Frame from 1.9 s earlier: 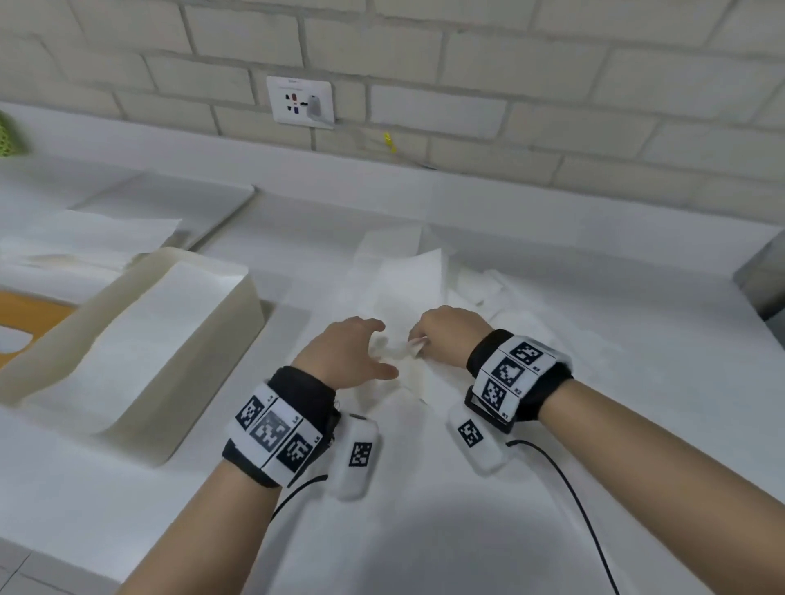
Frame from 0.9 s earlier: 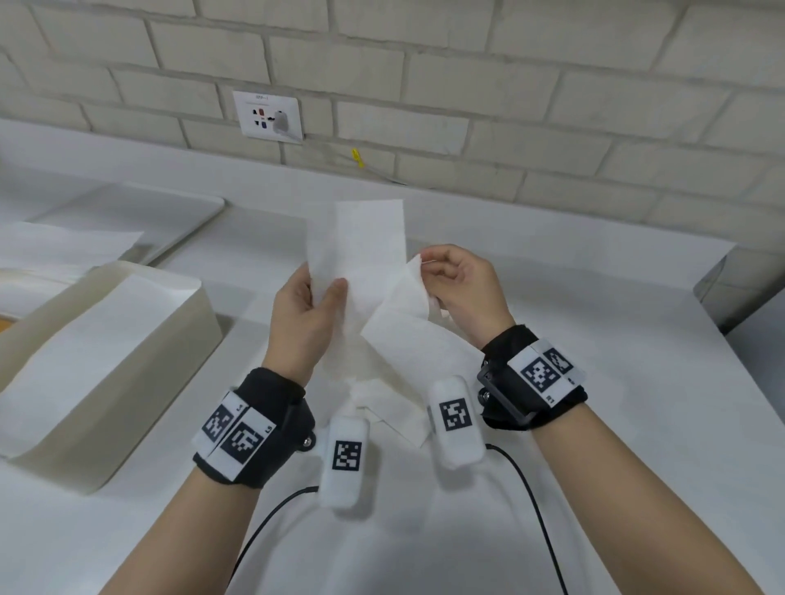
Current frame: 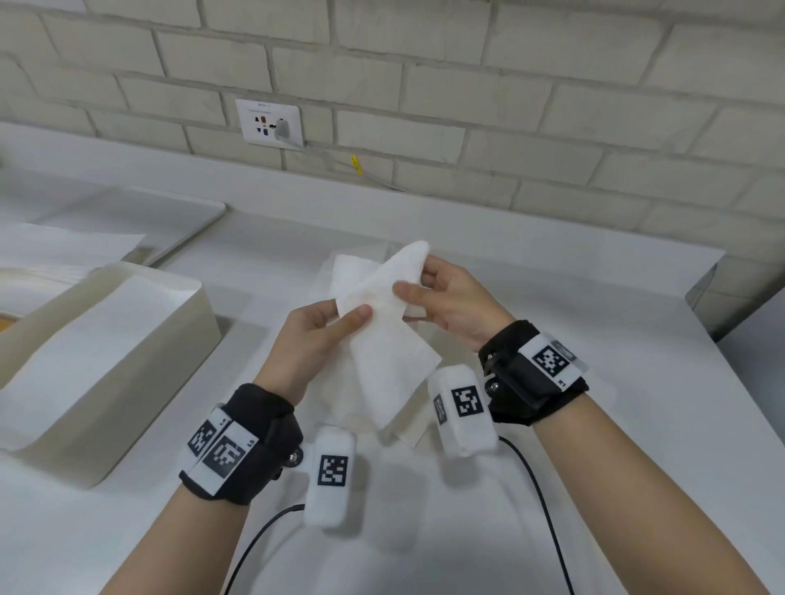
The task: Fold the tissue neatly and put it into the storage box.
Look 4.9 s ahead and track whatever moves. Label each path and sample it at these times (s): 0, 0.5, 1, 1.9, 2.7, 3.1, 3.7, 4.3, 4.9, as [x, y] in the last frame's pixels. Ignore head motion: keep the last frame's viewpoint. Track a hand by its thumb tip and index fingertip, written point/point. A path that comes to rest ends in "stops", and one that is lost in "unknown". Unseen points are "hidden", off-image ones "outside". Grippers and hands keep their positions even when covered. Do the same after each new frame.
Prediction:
white tissue stack: [383, 331] [379, 324] [375, 329] [395, 314] [363, 354] [274, 358] [264, 360] [261, 326] [323, 359]
white tissue sheet: hidden hidden hidden hidden hidden hidden [338, 311] [364, 286] [342, 331]
left hand: [368, 308]/[375, 316] [361, 275]/[369, 312] [357, 310]/[371, 318] [350, 324]/[377, 305] [347, 321]/[355, 310] [252, 327]/[211, 284] [243, 341]/[247, 308] [245, 290]/[265, 275] [315, 317]/[333, 325]
right hand: [393, 281]/[390, 271] [400, 258]/[416, 276] [408, 248]/[408, 240] [442, 263]/[433, 245] [352, 263]/[349, 265] [314, 353]/[329, 325] [337, 306]/[344, 309] [375, 249]/[372, 229] [345, 267]/[343, 267]

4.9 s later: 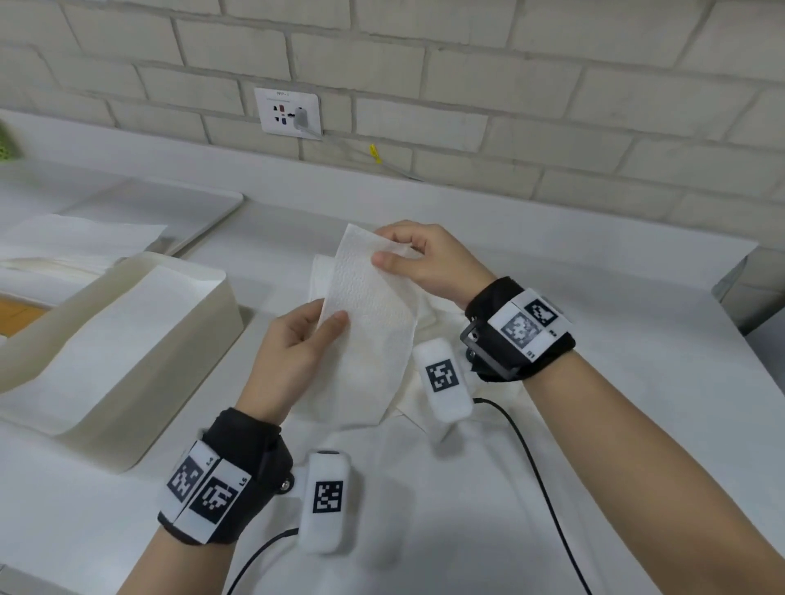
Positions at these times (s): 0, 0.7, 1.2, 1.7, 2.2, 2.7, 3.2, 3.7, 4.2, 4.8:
white tissue stack: [350, 350] [351, 329] [313, 344] [309, 350] [343, 374] [331, 379] [349, 408] [354, 408] [322, 400] [316, 394]
folded white tissue: hidden hidden [385, 297] [390, 296] [366, 263] [341, 312] [343, 345] [351, 351] [356, 356] [325, 360]
left hand: [342, 307]/[360, 316] [349, 311]/[340, 285] [293, 318]/[269, 268] [285, 327]/[296, 305] [291, 275]/[343, 274] [319, 299]/[324, 301] [364, 333]/[352, 330] [334, 304]/[358, 331] [329, 312]/[344, 322] [326, 318]/[307, 329]
right hand: [371, 257]/[369, 257] [342, 261]/[349, 265] [395, 311]/[417, 282] [416, 273]/[410, 271] [411, 242]/[413, 233] [369, 324]/[366, 293] [339, 336]/[318, 301] [339, 315]/[332, 315] [351, 314]/[351, 285] [340, 358]/[344, 326]

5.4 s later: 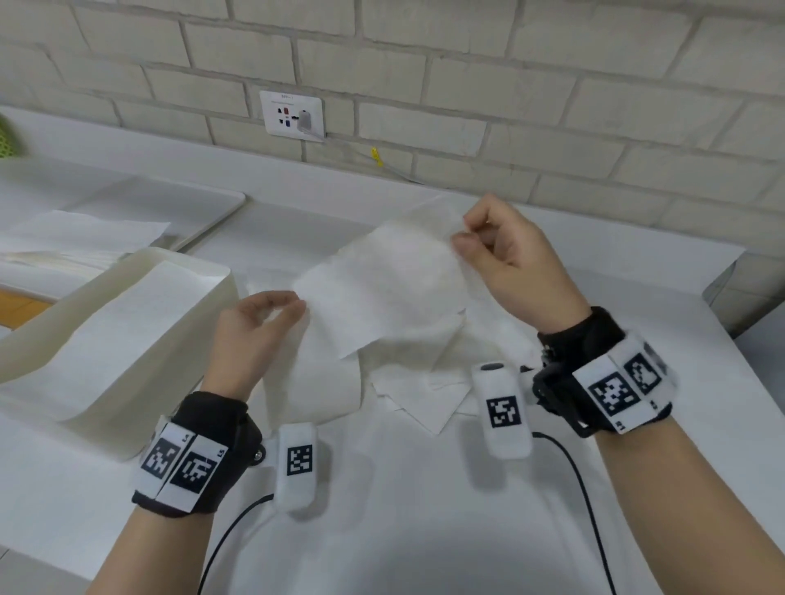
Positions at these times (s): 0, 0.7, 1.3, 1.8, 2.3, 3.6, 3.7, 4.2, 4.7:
white tissue stack: [313, 380] [366, 342] [363, 342] [331, 322] [297, 283] [294, 275] [297, 283] [291, 287] [273, 317]
folded white tissue: [386, 282] [370, 329] [366, 335] hidden hidden hidden hidden hidden hidden
left hand: [301, 297]/[299, 297] [375, 291]/[368, 329] [365, 326]/[351, 289] [314, 300]/[309, 281] [277, 321]/[275, 279] [282, 302]/[276, 284] [284, 310]/[276, 290] [292, 320]/[281, 294] [264, 338]/[261, 304]
right hand: [451, 234]/[463, 239] [374, 247]/[374, 250] [372, 263]/[385, 258] [347, 301]/[356, 284] [324, 282]/[331, 268] [321, 303]/[328, 295] [319, 313]/[330, 301] [316, 310]/[324, 289] [334, 294]/[327, 291]

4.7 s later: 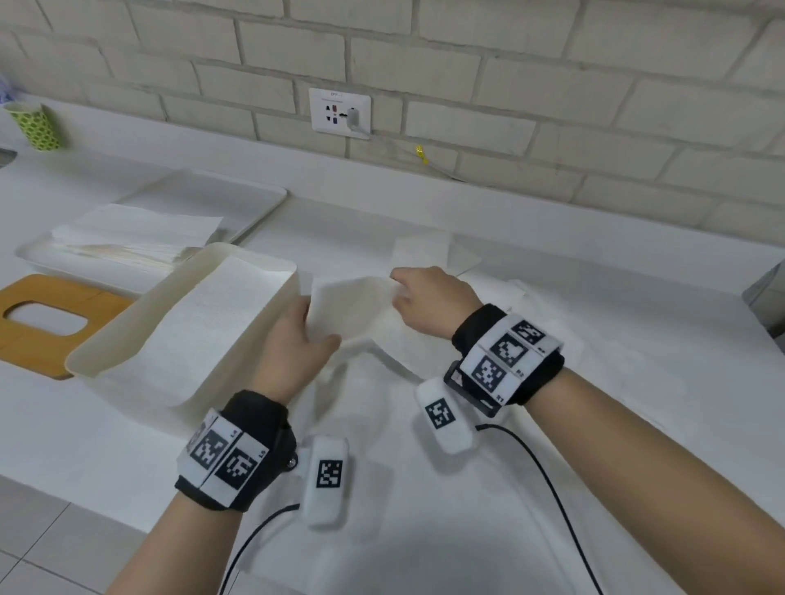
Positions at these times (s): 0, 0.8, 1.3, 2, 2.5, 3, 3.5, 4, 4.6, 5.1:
white tissue stack: [356, 313] [342, 322] [370, 298] [239, 272] [209, 314] [203, 316] [233, 316] stops
white tissue sheets: hidden hidden hidden hidden hidden hidden hidden [444, 368] [474, 377] [503, 335]
left hand: [335, 331]/[331, 299] [319, 326]/[319, 306] [369, 323]/[367, 314] [204, 344]/[227, 262] [158, 375]/[177, 332] [190, 374]/[187, 358] [255, 320]/[276, 301] [445, 336]/[437, 314] [461, 368]/[460, 341] [482, 301]/[473, 317]
right hand: [403, 291]/[393, 287] [388, 296]/[377, 285] [394, 283]/[386, 273] [315, 223]/[303, 190] [276, 274]/[268, 276] [249, 290]/[244, 290] [326, 285]/[314, 269] [455, 389]/[458, 347] [492, 348]/[473, 348] [507, 289]/[512, 271]

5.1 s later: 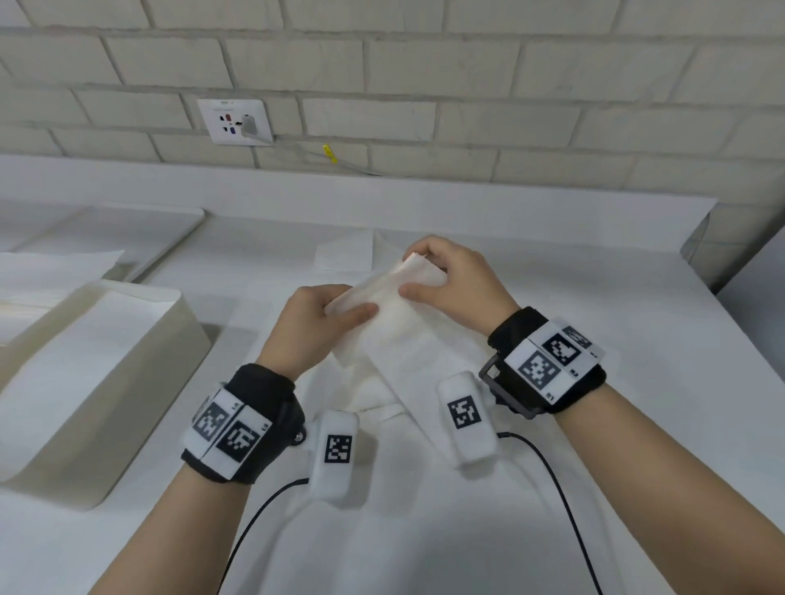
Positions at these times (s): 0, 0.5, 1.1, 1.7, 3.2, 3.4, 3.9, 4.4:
white tissue sheets: [399, 337] [374, 334] [357, 315] [356, 326] [371, 330] [362, 325] [353, 320] [360, 344]
left hand: [374, 304]/[366, 322] [315, 270]/[342, 278] [320, 263]/[355, 277] [332, 274]/[359, 278] [335, 285]/[354, 293] [311, 283]/[336, 292] [310, 296]/[340, 273] [343, 287]/[366, 309]
right hand: [398, 286]/[401, 266] [398, 280]/[405, 279] [372, 305]/[363, 305] [375, 301]/[373, 297] [387, 255]/[394, 260] [417, 244]/[416, 253] [419, 230]/[433, 214] [366, 287]/[351, 280]

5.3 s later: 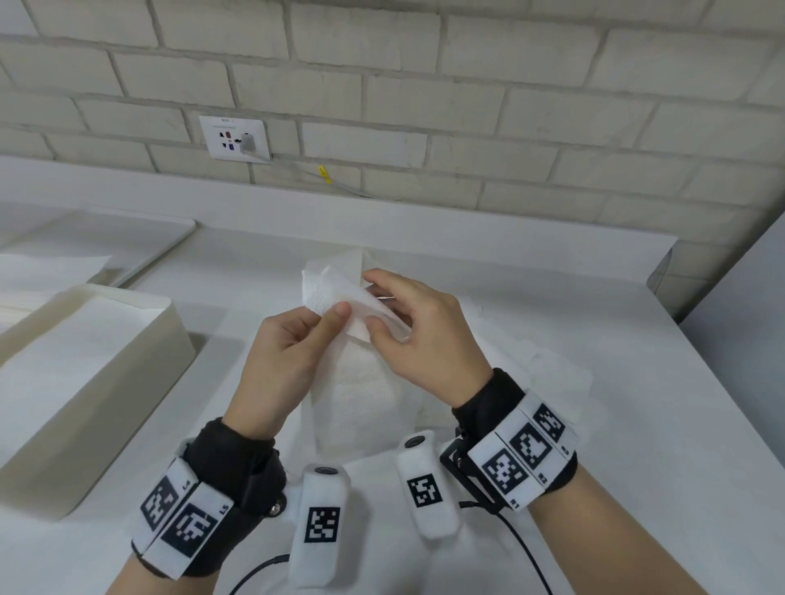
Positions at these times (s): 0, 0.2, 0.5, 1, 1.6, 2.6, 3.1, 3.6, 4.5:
white tissue sheets: [356, 362] [347, 364] [335, 334] [348, 340] [321, 342] [248, 369] [255, 358] [319, 384] [312, 390]
bunch of folded white tissues: hidden hidden hidden hidden hidden [358, 389] [361, 324] [349, 275] [350, 284]
left hand: [345, 304]/[336, 347] [342, 308]/[333, 348] [309, 315]/[311, 337] [291, 288]/[326, 293] [304, 301]/[312, 297] [234, 334]/[230, 307] [250, 329]/[255, 302] [335, 310]/[342, 313] [327, 319]/[316, 353]
right hand: [367, 315]/[360, 273] [412, 282]/[393, 271] [452, 243]/[442, 235] [400, 272]/[394, 278] [336, 311]/[350, 292] [353, 379]/[336, 369] [375, 308]/[376, 332] [411, 264]/[400, 266] [405, 275]/[429, 253]

